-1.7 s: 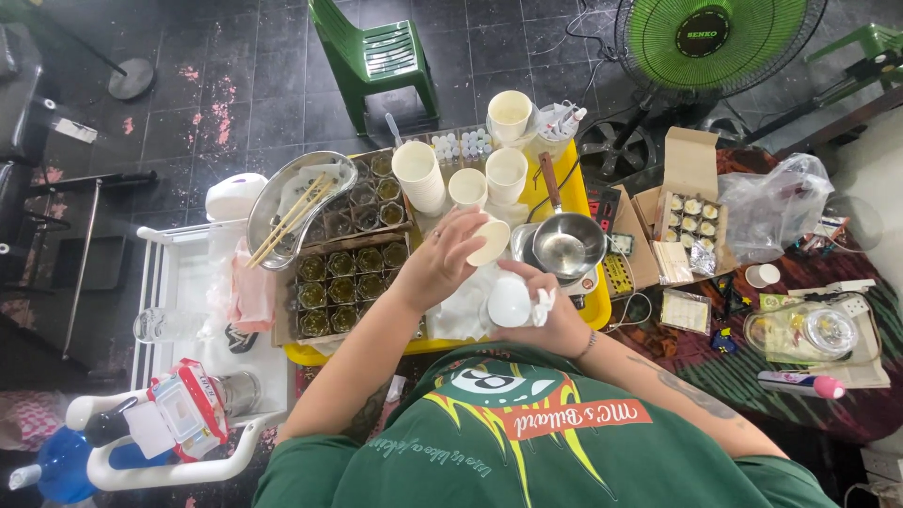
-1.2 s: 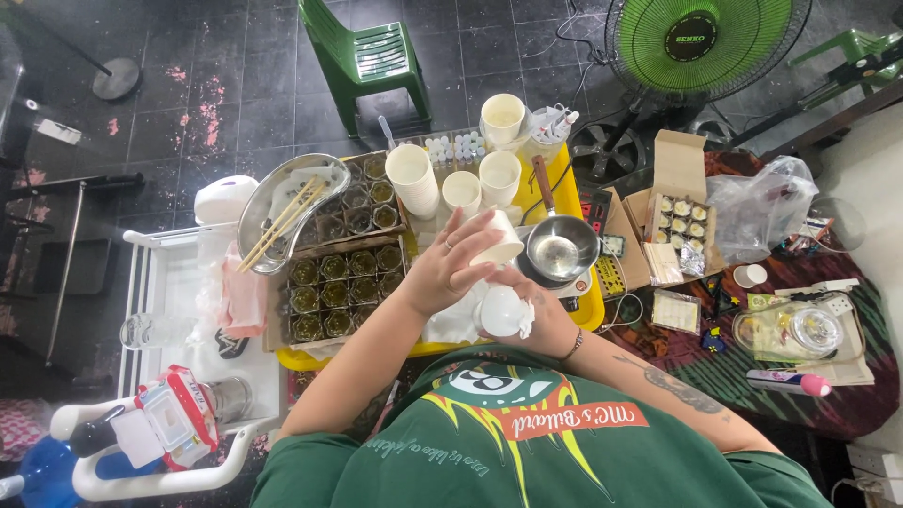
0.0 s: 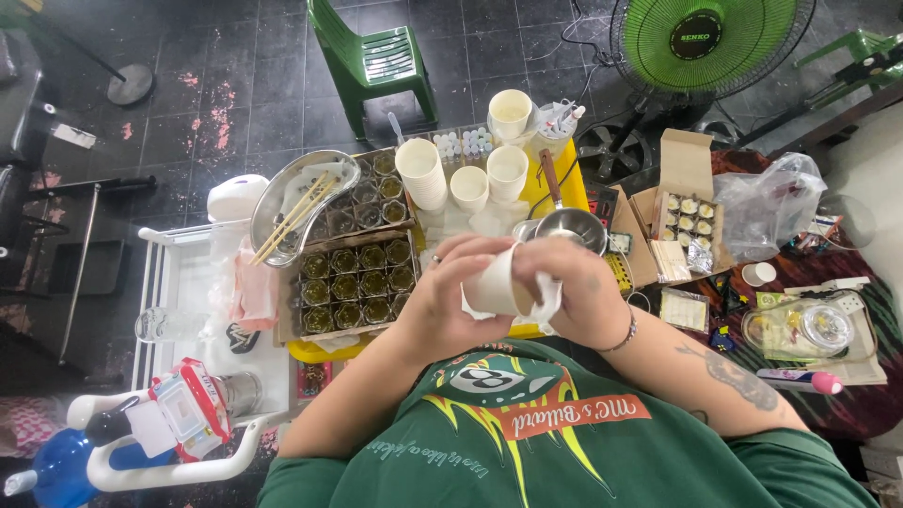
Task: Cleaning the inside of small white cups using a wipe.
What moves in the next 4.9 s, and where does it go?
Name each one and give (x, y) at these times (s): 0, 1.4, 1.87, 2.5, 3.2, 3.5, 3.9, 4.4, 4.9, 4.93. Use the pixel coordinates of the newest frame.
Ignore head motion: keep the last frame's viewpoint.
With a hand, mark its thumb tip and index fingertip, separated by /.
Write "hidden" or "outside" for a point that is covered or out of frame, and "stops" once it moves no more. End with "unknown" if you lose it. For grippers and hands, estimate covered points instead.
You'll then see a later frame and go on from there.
small white paper cup: (495, 285) (492, 304) (485, 297) (484, 304) (488, 295) (500, 288) (500, 275) (504, 279) (494, 314) (493, 313)
crumpled white wipe: (545, 298) (520, 280) hidden hidden hidden hidden hidden hidden hidden hidden
left hand: (512, 310)/(490, 259) (505, 315)/(503, 305) (483, 290)/(492, 268) (487, 305)/(492, 268) (478, 292)/(490, 260) (493, 295)/(498, 258) (518, 314)/(479, 246) (538, 324)/(482, 252) (460, 281)/(505, 285) (463, 282)/(505, 284)
right hand: (520, 287)/(525, 266) (555, 339)/(503, 326) (514, 337)/(497, 320) (515, 344)/(512, 335) (516, 344)/(503, 328) (523, 321)/(521, 316) (522, 325)/(510, 305) (519, 311)/(508, 299) (536, 319)/(493, 323) (536, 322)/(496, 325)

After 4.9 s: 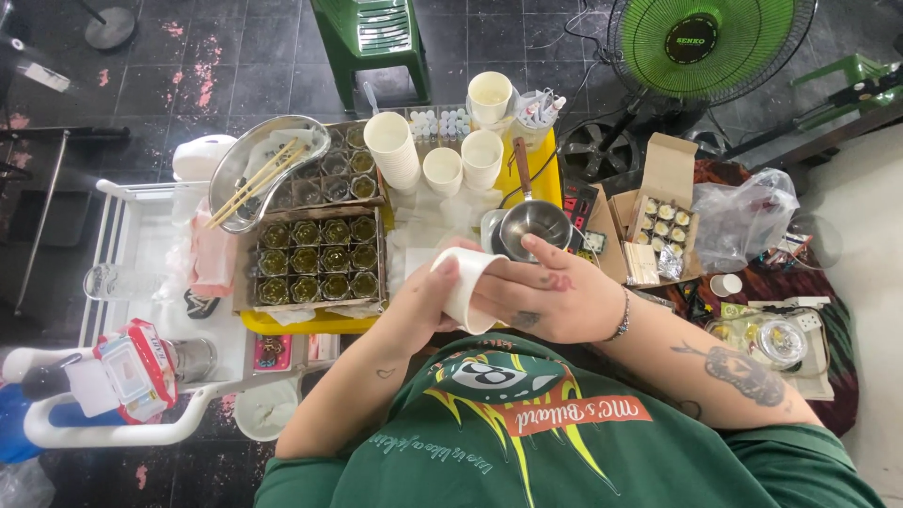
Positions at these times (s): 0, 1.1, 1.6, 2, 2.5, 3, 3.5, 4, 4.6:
small white paper cup: (468, 288) (432, 257) (439, 265) (451, 275) (464, 280) (444, 270) (465, 256) (456, 299) (467, 295)
left hand: (441, 253)/(483, 261) (450, 299)/(428, 224) (458, 312)/(440, 215) (462, 319)/(430, 203) (461, 319)/(427, 203) (428, 311)/(442, 222) (464, 330)/(475, 241) (452, 332)/(429, 202) (477, 335)/(429, 213)
right hand: (510, 300)/(470, 298) (458, 315)/(445, 278) (456, 296)/(436, 275) (448, 296)/(439, 260) (451, 309)/(452, 246) (432, 308)/(432, 251) (458, 316)/(419, 287) (466, 292)/(449, 261) (465, 284)/(456, 259)

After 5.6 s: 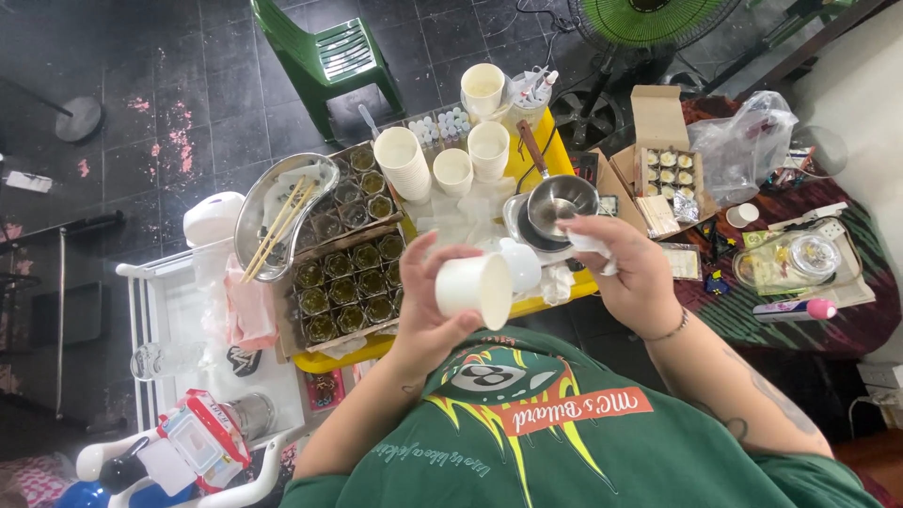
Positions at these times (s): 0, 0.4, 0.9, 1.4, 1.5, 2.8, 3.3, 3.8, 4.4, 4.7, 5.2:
small white paper cup: (474, 289) (426, 254) (456, 188) (446, 159) (447, 161) hidden (450, 171) stops
small white paper cup: (488, 143) (488, 143) (488, 143) (488, 143) (488, 143) (458, 129) (430, 238) (484, 214) (494, 210) (493, 211) (469, 230)
crumpled white wipe: (590, 248) (574, 316) (588, 301) (583, 277) (582, 277) (581, 288) (557, 278) hidden hidden hidden (587, 229)
left hand: (483, 318)/(439, 233) (389, 237)/(433, 221) (462, 204)/(446, 174) (463, 176)/(449, 177) (461, 183)/(450, 177) (477, 157)/(468, 156) (437, 247)/(403, 213) (487, 236)/(484, 205) (496, 234)/(491, 208) (499, 239)/(494, 213) (495, 252)/(436, 203)
right hand: (579, 252)/(572, 224) (581, 329)/(571, 309) (582, 304)/(581, 293) (574, 280)/(575, 271) (572, 280)/(573, 271) (565, 291)/(566, 280) (544, 296)/(549, 269) (506, 315)/(501, 244) (499, 306)/(499, 250) (500, 307)/(495, 247) (582, 241)/(585, 217)

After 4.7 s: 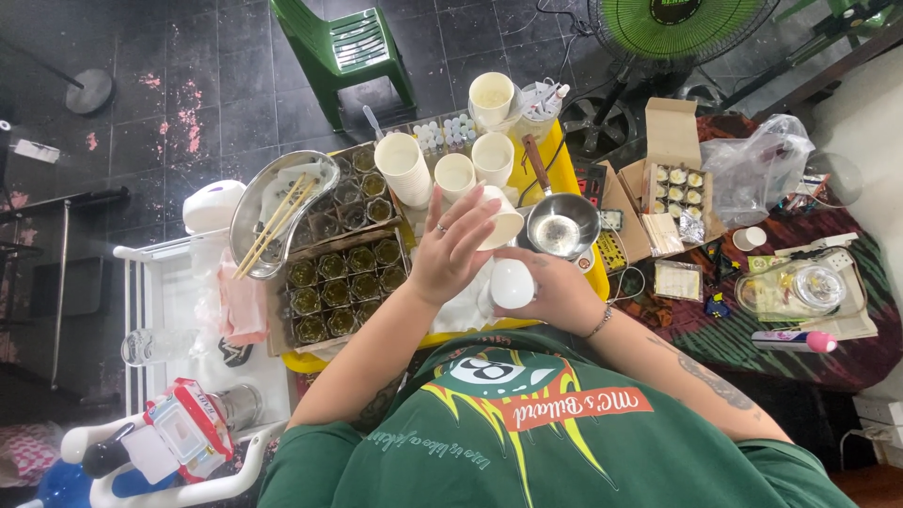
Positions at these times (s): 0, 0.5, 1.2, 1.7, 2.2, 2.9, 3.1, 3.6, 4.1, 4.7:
small white paper cup: (497, 220) (472, 238) (493, 283) (481, 287) (486, 278) (488, 285) (488, 291) (478, 266) (474, 273) (482, 280)
crumpled white wipe: hidden (591, 245) (501, 323) (511, 321) (521, 319) (518, 314) (521, 333) (511, 306) (509, 317) hidden
left hand: (501, 247)/(497, 223) (496, 262)/(439, 210) (514, 301)/(508, 271) (503, 331)/(491, 259) (510, 304)/(480, 250) (501, 302)/(481, 262) (466, 248)/(492, 260) (503, 293)/(471, 245) (459, 266)/(472, 241) (444, 242)/(482, 247)
right hand: (497, 317)/(496, 256) (585, 257)/(590, 233) (517, 334)/(486, 302) (516, 318)/(503, 303) (497, 322)/(483, 298) (493, 334)/(478, 298) (522, 320)/(496, 313) (493, 299)/(480, 277) (502, 310)/(475, 300) (509, 316)/(472, 303)

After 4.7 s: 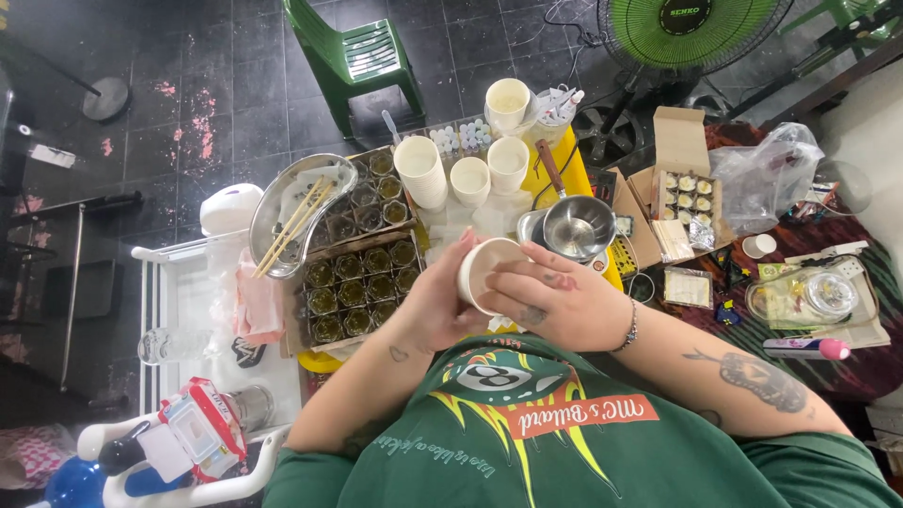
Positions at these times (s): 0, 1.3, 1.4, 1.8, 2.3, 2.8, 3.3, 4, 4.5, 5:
small white paper cup: (492, 275) (478, 255) (472, 256) (468, 268) (449, 286) (477, 280) (508, 325) (479, 281) (457, 280) (470, 300)
crumpled white wipe: hidden (516, 299) (515, 301) (509, 311) (501, 324) (516, 321) (513, 269) (479, 274) (450, 279) hidden
left hand: (455, 236)/(493, 242) (451, 246)/(479, 216) (496, 278)/(460, 217) (429, 234)/(466, 238) (457, 337)/(430, 288) (466, 247)/(510, 273) (499, 333)/(483, 325) (465, 302)/(465, 291) (443, 286)/(463, 276) (465, 340)/(456, 325)
right hand: (519, 309)/(483, 296) (502, 292)/(497, 276) (493, 268)/(476, 241) (507, 312)/(465, 291) (479, 319)/(465, 319) (495, 318)/(490, 310) (539, 217)/(518, 247) (483, 282)/(464, 249) (454, 312)/(433, 292) (466, 322)/(445, 272)

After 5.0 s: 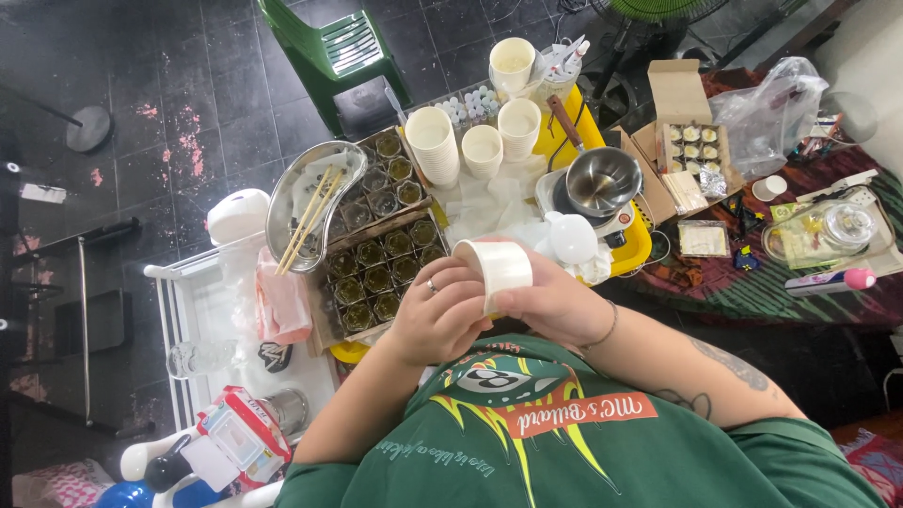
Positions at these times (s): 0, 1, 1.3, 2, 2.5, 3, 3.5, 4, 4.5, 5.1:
small white paper cup: (497, 274) (472, 278) (450, 259) (478, 211) (460, 127) (461, 137) stops
small white paper cup: (518, 120) (518, 120) (518, 120) (518, 120) (518, 120) (518, 120) (563, 44) (589, 15) outside (602, 135)
crumpled white wipe: hidden hidden (496, 314) (553, 230) (693, 157) (665, 186) (666, 189) (665, 197) (650, 194) (597, 264)
left hand: (497, 314)/(486, 301) (469, 318)/(470, 316) (473, 289)/(463, 273) (508, 245)/(506, 233) (479, 146)/(480, 137) (487, 155)/(477, 144) (500, 144)/(507, 139) (514, 126)/(504, 126) (502, 136)/(492, 133) (505, 231)/(509, 190)
right hand: (498, 295)/(465, 249) (496, 302)/(458, 264) (496, 319)/(478, 253) (577, 234)/(546, 227) (737, 148)/(693, 135) (703, 172)/(663, 170) (704, 177)/(665, 175) (701, 185)/(663, 180) (681, 183)/(646, 178) (584, 273)/(570, 225)

